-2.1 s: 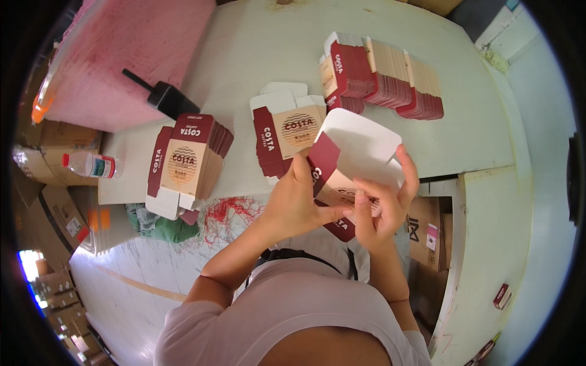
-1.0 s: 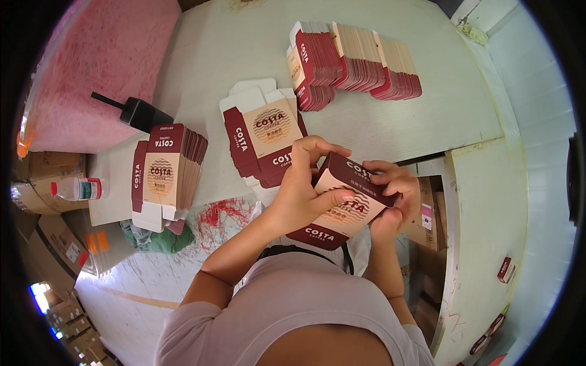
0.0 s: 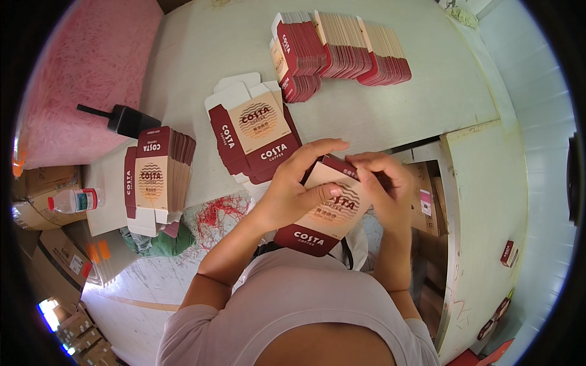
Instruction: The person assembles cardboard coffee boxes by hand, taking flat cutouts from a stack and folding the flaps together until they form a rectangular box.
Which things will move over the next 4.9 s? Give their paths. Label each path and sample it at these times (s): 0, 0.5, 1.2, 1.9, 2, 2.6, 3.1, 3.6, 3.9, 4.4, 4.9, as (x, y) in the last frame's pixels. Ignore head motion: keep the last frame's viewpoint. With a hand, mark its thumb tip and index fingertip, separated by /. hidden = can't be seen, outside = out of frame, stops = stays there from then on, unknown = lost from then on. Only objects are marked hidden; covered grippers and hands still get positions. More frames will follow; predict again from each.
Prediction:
maroon and tan Costa coffee box: (328, 204) (318, 199) (493, 294) stops
maroon and tan Costa coffee box: (255, 124) (255, 124) (255, 131) (264, 126) (261, 126) (303, 149) (329, 169) (351, 179) (344, 189) (343, 201) (337, 210)
left hand: (341, 194)/(340, 147) (337, 182)/(337, 162) (297, 138)/(296, 114) (266, 153)/(236, 118) (266, 154)/(235, 119) (269, 156)/(253, 116) (319, 187)/(290, 132) (353, 198)/(329, 129) (344, 189)/(337, 152) (349, 200)/(335, 131) (344, 209)/(350, 154)
right hand: (360, 172)/(357, 167) (361, 187)/(357, 175) (472, 257)/(470, 258) (294, 147)/(308, 129) (290, 147)/(303, 129) (332, 140)/(337, 107) (354, 162)/(353, 158) (381, 173)/(413, 140) (378, 179)/(374, 163) (377, 172)/(378, 164) (369, 179)/(371, 173)

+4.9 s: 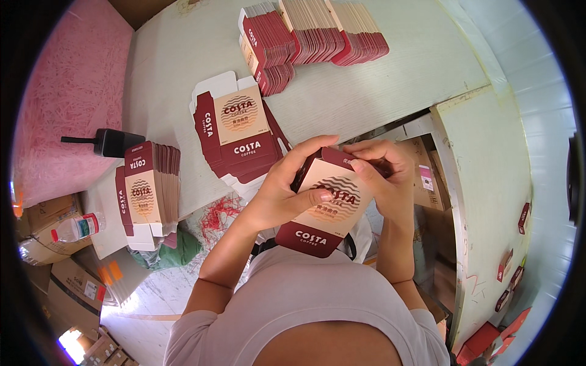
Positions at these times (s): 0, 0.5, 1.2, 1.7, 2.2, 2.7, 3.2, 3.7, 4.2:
maroon and tan Costa coffee box: (329, 199) (328, 196) (457, 213) (509, 248) stops
maroon and tan Costa coffee box: (235, 116) (235, 116) (244, 114) (223, 119) (241, 122) (234, 117) (221, 124) (275, 161) (291, 165)
left hand: (333, 199)/(332, 140) (327, 184)/(328, 149) (296, 152)/(295, 114) (226, 148)/(202, 122) (251, 154)/(212, 123) (252, 154)/(209, 123) (235, 158)/(178, 132) (244, 163)/(219, 135) (268, 181)/(232, 137)
right hand: (355, 164)/(356, 157) (355, 177)/(347, 165) (477, 234)/(485, 225) (426, 169)/(430, 164) (265, 144)/(277, 124) (253, 124)/(262, 99) (246, 129)/(250, 117) (289, 159)/(282, 133) (311, 159)/(304, 132)

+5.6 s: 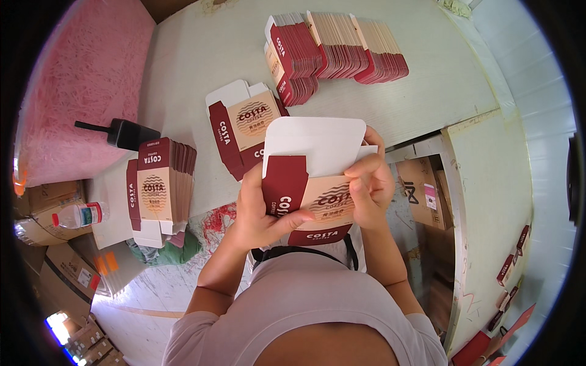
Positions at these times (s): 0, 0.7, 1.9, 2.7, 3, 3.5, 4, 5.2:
maroon and tan Costa coffee box: (319, 192) (325, 219) (327, 196) (328, 209) (328, 208) (329, 208) (511, 262) hidden
maroon and tan Costa coffee box: (249, 124) (249, 124) (249, 124) (249, 124) (249, 124) (249, 124) (266, 138) (255, 120)
left hand: (313, 220)/(271, 157) (324, 247)/(290, 202) (323, 186)/(302, 144) (327, 201)/(326, 154) (329, 198)/(331, 158) (320, 192)/(317, 167) (290, 132)/(283, 106) (251, 153)/(228, 127)
right hand: (351, 180)/(345, 174) (338, 224)/(357, 226) (359, 178)/(367, 164) (357, 181)/(349, 167) (372, 179)/(351, 167) (345, 198)/(351, 165) (486, 281)/(481, 279) (278, 151)/(291, 123)

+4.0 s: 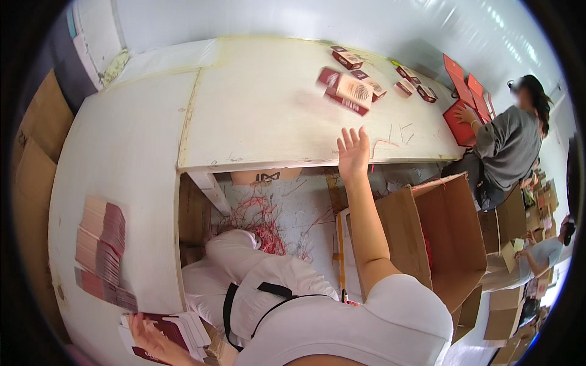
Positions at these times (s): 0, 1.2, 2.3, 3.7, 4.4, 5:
maroon and tan Costa coffee box: (156, 336) (145, 334) (178, 340) (184, 335) (199, 333) (205, 332)
left hand: (149, 325)/(134, 318) (169, 345)/(149, 352) (179, 360)/(159, 349) (180, 337)/(142, 332) (188, 329)/(148, 325) (198, 328)/(162, 311)
right hand: (356, 134)/(357, 133) (167, 331)/(146, 316) (176, 331)/(163, 330) (185, 325)/(150, 296) (179, 308)/(173, 303) (183, 303)/(182, 300)

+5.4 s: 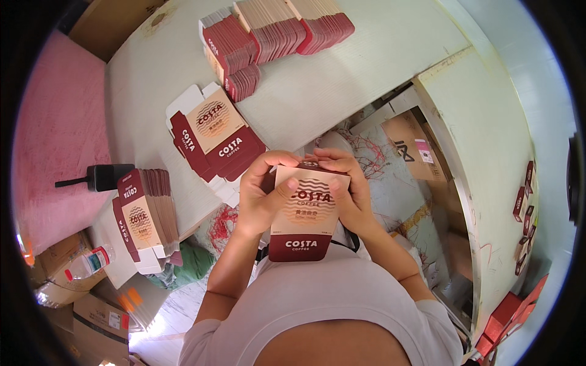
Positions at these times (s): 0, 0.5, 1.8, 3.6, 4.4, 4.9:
maroon and tan Costa coffee box: (305, 208) (326, 203) hidden hidden hidden hidden
maroon and tan Costa coffee box: (211, 125) (211, 125) (214, 126) hidden (345, 155) (359, 166)
left hand: (298, 182)/(294, 160) (298, 164)/(302, 159) (238, 162)/(195, 141) (210, 156)/(170, 144) (328, 154)/(309, 104) (373, 183)/(358, 128)
right hand: (331, 180)/(323, 165) (332, 199)/(342, 157) (255, 153)/(263, 131) (200, 129)/(196, 101) (393, 175)/(406, 141) (390, 187)/(391, 185)

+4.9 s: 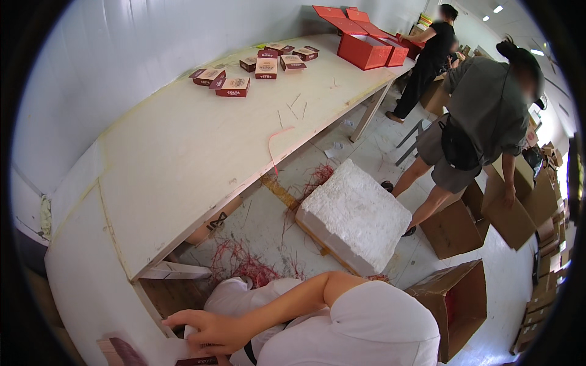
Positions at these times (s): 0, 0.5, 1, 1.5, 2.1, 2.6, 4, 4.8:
maroon and tan Costa coffee box: (203, 350) (204, 339) (204, 341) (201, 340) (210, 365) outside outside (224, 297)
left hand: (211, 342)/(178, 351) (217, 340)/(181, 350) (210, 340)/(179, 348) (211, 349)/(190, 342) (208, 363)/(175, 364) outside/(182, 363) outside (212, 332)/(199, 323)
right hand: (203, 349)/(202, 345) (206, 340)/(204, 337) (202, 340)/(198, 335) (201, 334)/(169, 309) (185, 344)/(179, 341) (195, 349)/(189, 351) (202, 350)/(194, 344) (210, 271)/(203, 262)

